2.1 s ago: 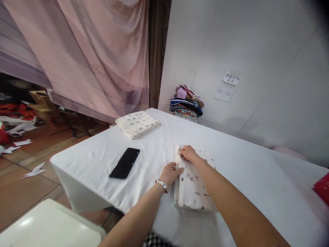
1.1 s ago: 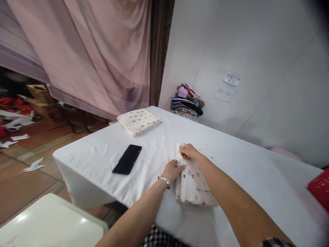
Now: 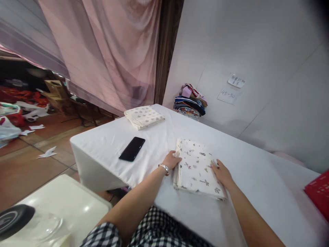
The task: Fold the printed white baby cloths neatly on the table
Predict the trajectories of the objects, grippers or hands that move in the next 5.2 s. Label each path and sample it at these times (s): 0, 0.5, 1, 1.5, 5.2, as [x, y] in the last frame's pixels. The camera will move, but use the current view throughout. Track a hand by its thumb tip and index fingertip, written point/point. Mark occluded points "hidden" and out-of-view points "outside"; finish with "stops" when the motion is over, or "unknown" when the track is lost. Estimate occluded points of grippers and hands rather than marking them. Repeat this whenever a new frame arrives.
white baby cloth with small sprig prints: [198, 169] [199, 167] [206, 170] [218, 179] hidden
left hand: [181, 159]/[176, 152] [185, 158]/[180, 152] [207, 163]/[202, 152] [225, 179]/[213, 159] [138, 123]/[137, 126]
right hand: [211, 163]/[214, 158] [208, 164]/[209, 163] [209, 167]/[206, 161] [219, 179]/[218, 174] unknown

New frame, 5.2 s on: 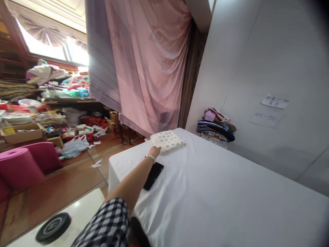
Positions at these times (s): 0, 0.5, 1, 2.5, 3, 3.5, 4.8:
cream mushroom-print baby cloth: [168, 141] [183, 144] [205, 148] [247, 211] [268, 229] [269, 230] [276, 208]

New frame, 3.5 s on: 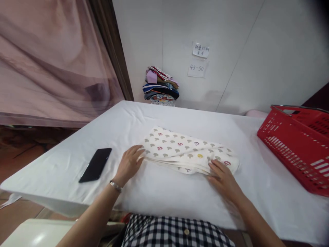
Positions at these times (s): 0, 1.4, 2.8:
cream mushroom-print baby cloth: [188, 152] [189, 146] [176, 131]
left hand: [142, 157]/[145, 151] [155, 109]/[153, 111] [167, 158]/[171, 156]

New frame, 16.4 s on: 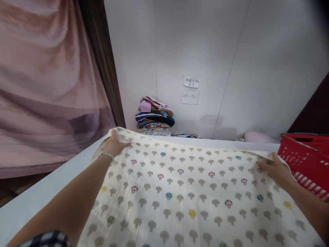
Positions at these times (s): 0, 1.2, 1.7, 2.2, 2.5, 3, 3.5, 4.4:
cream mushroom-print baby cloth: [191, 192] [193, 190] [182, 217] [186, 224] [186, 215] [193, 217] [199, 233] [192, 233]
left hand: [130, 141]/[113, 132] [136, 217]/[152, 205] unknown

